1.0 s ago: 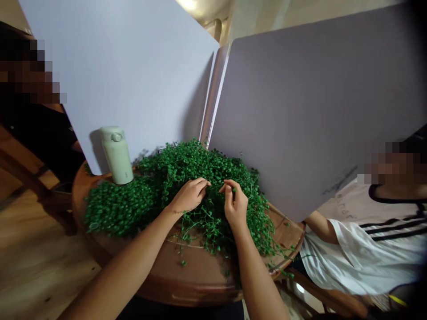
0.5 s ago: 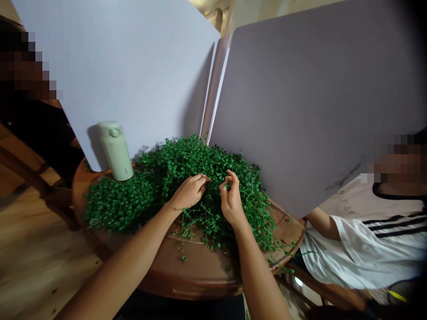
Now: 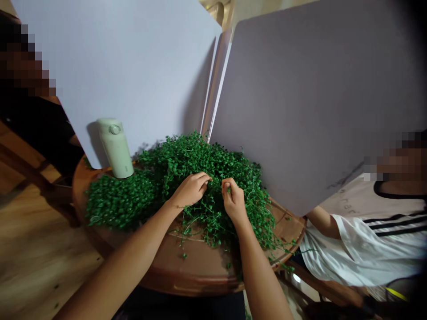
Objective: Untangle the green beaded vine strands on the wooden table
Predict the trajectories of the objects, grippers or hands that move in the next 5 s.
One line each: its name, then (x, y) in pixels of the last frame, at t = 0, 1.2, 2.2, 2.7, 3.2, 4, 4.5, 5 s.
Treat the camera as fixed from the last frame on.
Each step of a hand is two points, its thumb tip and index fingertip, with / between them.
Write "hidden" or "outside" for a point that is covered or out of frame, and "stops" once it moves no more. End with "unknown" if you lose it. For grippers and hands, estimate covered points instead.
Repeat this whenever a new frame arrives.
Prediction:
right hand: (225, 183)/(221, 190) (221, 185)/(217, 194) (230, 181)/(223, 178) (227, 182)/(220, 192) (226, 181)/(220, 180) (223, 182)/(217, 177) (224, 182)/(215, 187) (221, 183)/(216, 176)

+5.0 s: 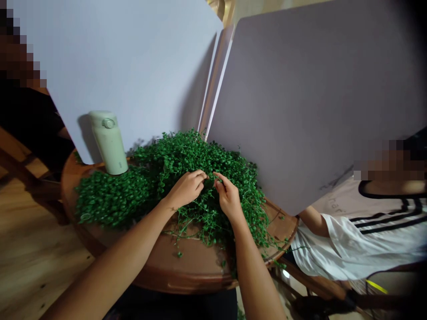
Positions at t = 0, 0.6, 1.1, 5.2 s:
left hand: (202, 181)/(210, 180) (202, 182)/(210, 181) (202, 183)/(209, 185) (202, 169)/(210, 166)
right hand: (218, 182)/(213, 175) (221, 180)/(216, 190) (219, 181)/(215, 193) (267, 164)/(254, 153)

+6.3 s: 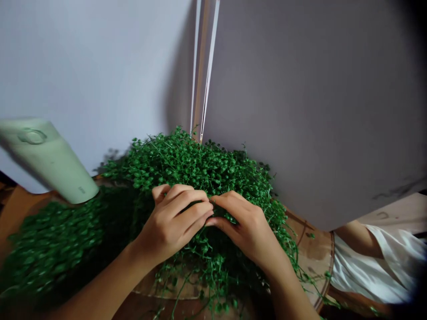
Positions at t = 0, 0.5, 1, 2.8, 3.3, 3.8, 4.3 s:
green beaded vine strands: (212, 203) (218, 207) (218, 204) (210, 203) (213, 205) (209, 199) (203, 195)
left hand: (207, 207)/(211, 210) (205, 214)/(214, 217) (207, 217)/(228, 205) (201, 201)/(203, 207) (203, 203)/(207, 208) (199, 199)/(204, 202) (191, 188)/(193, 182)
right hand: (210, 218)/(206, 204) (218, 214)/(213, 218) (214, 214)/(228, 235) unknown

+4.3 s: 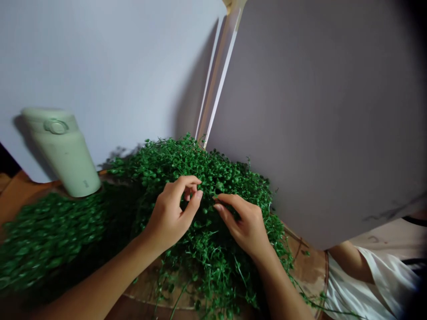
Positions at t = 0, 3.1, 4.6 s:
green beaded vine strands: (209, 200) (215, 204) (217, 214)
left hand: (199, 192)/(202, 186) (208, 202)/(212, 203) (208, 208)/(223, 203)
right hand: (216, 206)/(213, 202) (261, 233)/(243, 196) (216, 227)/(216, 222)

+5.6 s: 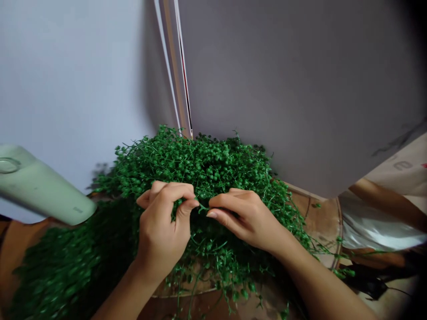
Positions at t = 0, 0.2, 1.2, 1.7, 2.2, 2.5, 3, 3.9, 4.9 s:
green beaded vine strands: (203, 205) (200, 206) (194, 194) (192, 192) (202, 195) (202, 195) (208, 202) (213, 190) (207, 193)
left hand: (195, 196)/(194, 198) (189, 195)/(188, 198) (172, 191)/(186, 192) (172, 189)/(183, 186) (200, 196)/(196, 194) (194, 199)/(196, 197) (204, 204)/(210, 194) (201, 200)/(202, 199) (196, 192)/(196, 195)

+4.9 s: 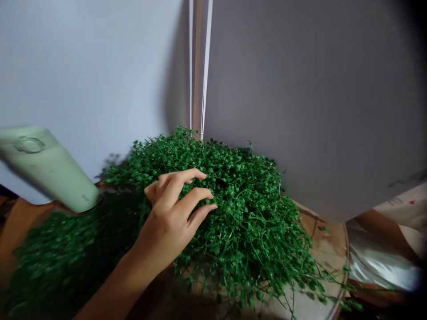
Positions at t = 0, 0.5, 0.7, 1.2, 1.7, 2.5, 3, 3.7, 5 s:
green beaded vine strands: (220, 200) (220, 200) (220, 200) (215, 203) (215, 209) (215, 203) (217, 211) (219, 213) (214, 203)
left hand: (209, 198)/(209, 200) (209, 199)/(209, 201) (209, 199)/(210, 200) (208, 199)/(212, 200) (211, 206)/(211, 213) (205, 198)/(215, 190) (214, 207)/(217, 212) (214, 209)/(217, 218) (208, 200)/(210, 209)

